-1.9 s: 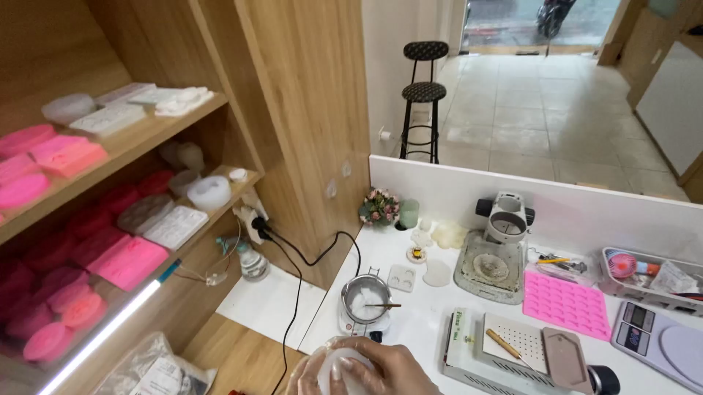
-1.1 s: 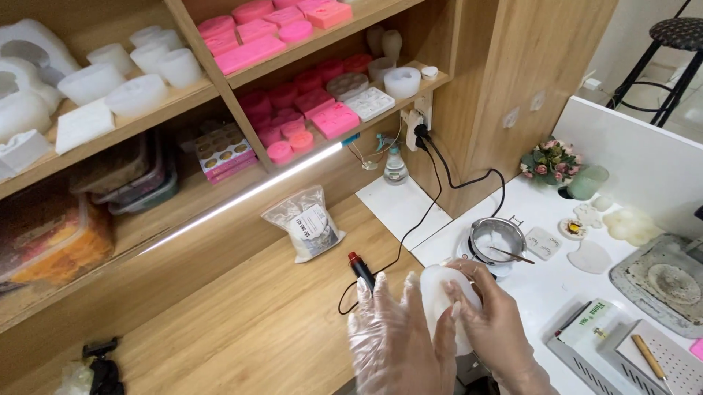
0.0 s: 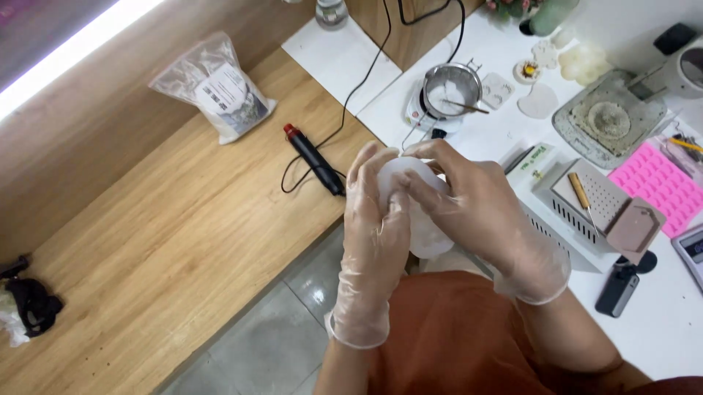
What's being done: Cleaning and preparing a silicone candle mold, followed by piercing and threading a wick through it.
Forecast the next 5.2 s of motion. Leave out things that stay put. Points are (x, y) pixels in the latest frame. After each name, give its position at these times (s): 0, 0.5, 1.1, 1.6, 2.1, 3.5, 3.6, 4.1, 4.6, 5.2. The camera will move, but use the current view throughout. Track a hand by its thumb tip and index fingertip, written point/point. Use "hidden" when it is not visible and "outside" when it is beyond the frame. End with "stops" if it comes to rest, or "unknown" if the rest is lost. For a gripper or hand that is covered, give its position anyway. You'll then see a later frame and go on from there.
translucent white silicone mold: (417, 206) (442, 251) (459, 263) (440, 266) (408, 249) (404, 255) (405, 255) (406, 252) (406, 241) (391, 216)
white candle wick with metal tab: hidden hidden hidden (435, 206) (411, 198) (412, 210) (412, 211) hidden hidden hidden
left hand: (403, 187)/(394, 154) (418, 235)/(413, 216) (415, 220)/(422, 234) (393, 224)/(400, 236) (363, 211)/(372, 222) (352, 218)/(359, 229) (354, 219)/(361, 229) (362, 223)/(368, 229) (375, 222)/(371, 206) (357, 207)/(373, 196)
right hand: (405, 171)/(411, 155) (417, 226)/(417, 220) (431, 217)/(437, 223) (416, 218)/(423, 231) (389, 211)/(406, 223) (394, 227)/(414, 232) (395, 226)/(414, 233) (394, 222)/(411, 232) (388, 227)/(409, 218) (396, 228)/(401, 189)

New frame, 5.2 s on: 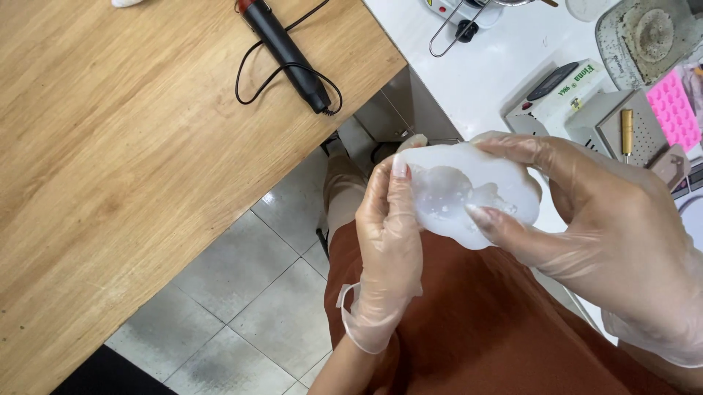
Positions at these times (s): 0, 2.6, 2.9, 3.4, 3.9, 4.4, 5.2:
translucent white silicone mold: (467, 194) (516, 196) (507, 194) (491, 187) (489, 182) (488, 182) (483, 176)
left hand: (405, 171)/(423, 148) (442, 224)/(445, 223) (433, 220)/(437, 219) (424, 209)/(430, 209) (421, 209)/(425, 209) (419, 210)/(422, 217) (414, 203)/(420, 204)
right hand: (484, 222)/(491, 149) (510, 252)/(496, 207) (508, 259)/(480, 205) (491, 237)/(476, 193) (482, 229)/(472, 190) (480, 245)/(463, 197) (520, 229)/(479, 187)

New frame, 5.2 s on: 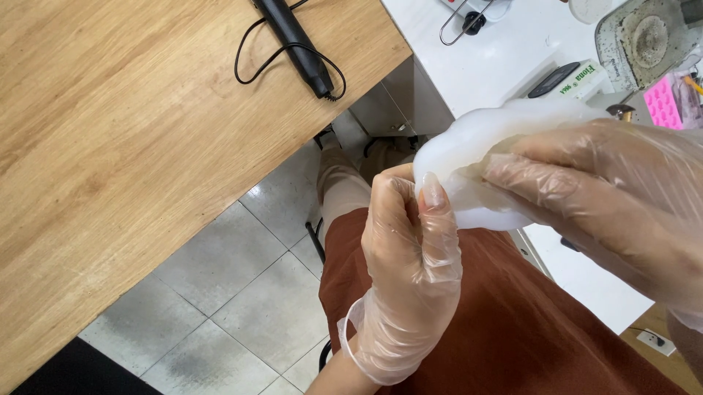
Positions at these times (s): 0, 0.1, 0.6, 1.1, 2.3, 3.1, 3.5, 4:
translucent white silicone mold: (507, 162) (505, 160) (505, 162) (503, 163) (505, 166) (508, 176) (507, 177) (497, 172)
left hand: (437, 187)/(438, 190) (434, 186)/(434, 190) (435, 187)/(433, 190) (432, 188)/(434, 187) (436, 188)/(435, 187) (447, 185)/(442, 186) (451, 184)/(445, 186) (440, 180)/(433, 187)
right hand: (540, 219)/(500, 175) (538, 215)/(496, 173) (500, 210)/(472, 167) (487, 219)/(472, 172) (503, 233)/(466, 176) (506, 228)/(478, 181) (498, 227)/(467, 179) (482, 210)/(466, 170)

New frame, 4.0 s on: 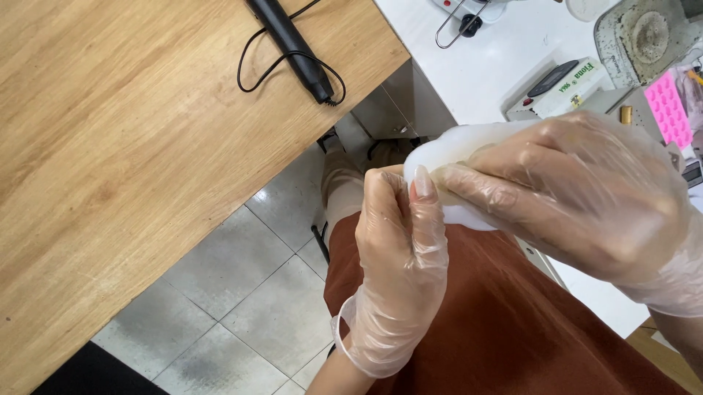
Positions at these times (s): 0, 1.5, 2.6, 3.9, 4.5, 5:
translucent white silicone mold: (483, 171) (483, 177) (486, 176) (469, 180) stops
white candle wick with metal tab: hidden (497, 179) hidden (464, 185) (465, 173) hidden
left hand: (427, 179)/(423, 187) (411, 179)/(414, 193) (419, 179)/(420, 190) (417, 185)/(419, 193) (410, 179)/(412, 191) (408, 182)/(412, 189)
right hand: (471, 209)/(452, 170) (571, 191)/(586, 165) (507, 203)/(498, 176) (486, 204)/(483, 185) (503, 192)/(491, 155) (484, 201)/(458, 170)

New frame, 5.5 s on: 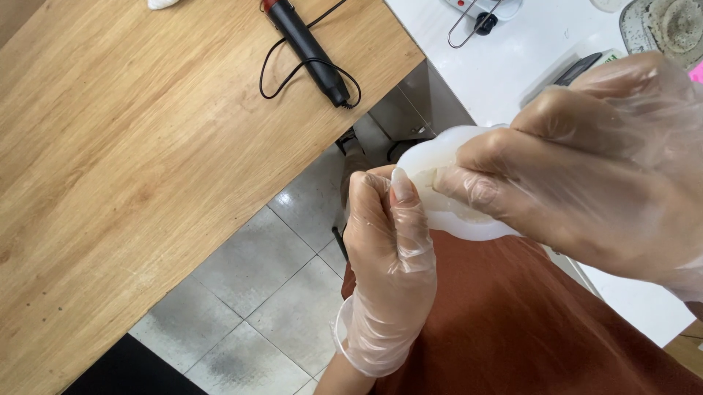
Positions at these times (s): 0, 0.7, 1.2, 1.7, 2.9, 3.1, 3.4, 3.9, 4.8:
left hand: (406, 181)/(415, 189) (419, 179)/(417, 188) (423, 179)/(420, 192) (420, 178)/(420, 192) (423, 178)/(421, 194) (420, 179)/(419, 193) (418, 177)/(418, 194) stops
right hand: (475, 193)/(461, 175) (512, 162)/(465, 150) (483, 166)/(452, 147) (510, 170)/(467, 146) (510, 191)/(464, 178) (490, 203)/(454, 180) (504, 197)/(460, 180) (494, 193)/(452, 174) (465, 201)/(453, 164)

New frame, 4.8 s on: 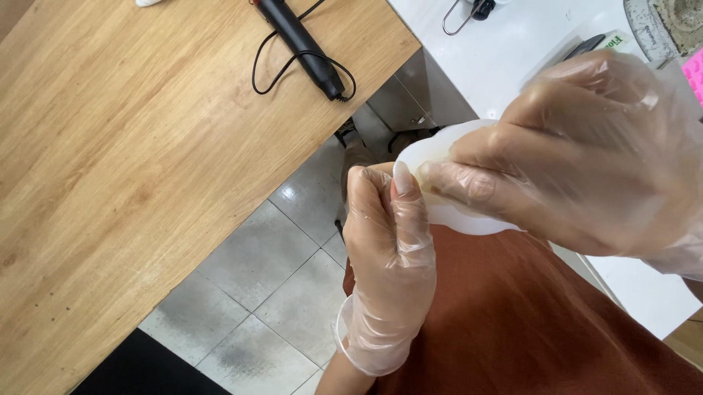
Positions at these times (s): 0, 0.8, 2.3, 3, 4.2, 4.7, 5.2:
translucent white silicone mold: (464, 177) (493, 173) outside (372, 83) (285, 109) (275, 112) (281, 95)
white candle wick with metal tab: hidden (629, 163) hidden (450, 13) (282, 72) (275, 76) (263, 57)
left hand: (406, 173)/(412, 188) (414, 158)/(421, 180) unknown
right hand: (459, 198)/(445, 160) (537, 196)/(546, 167) outside (429, 26)/(398, 35) (286, 94)/(289, 83) (269, 91)/(277, 85) (266, 83)/(270, 71)

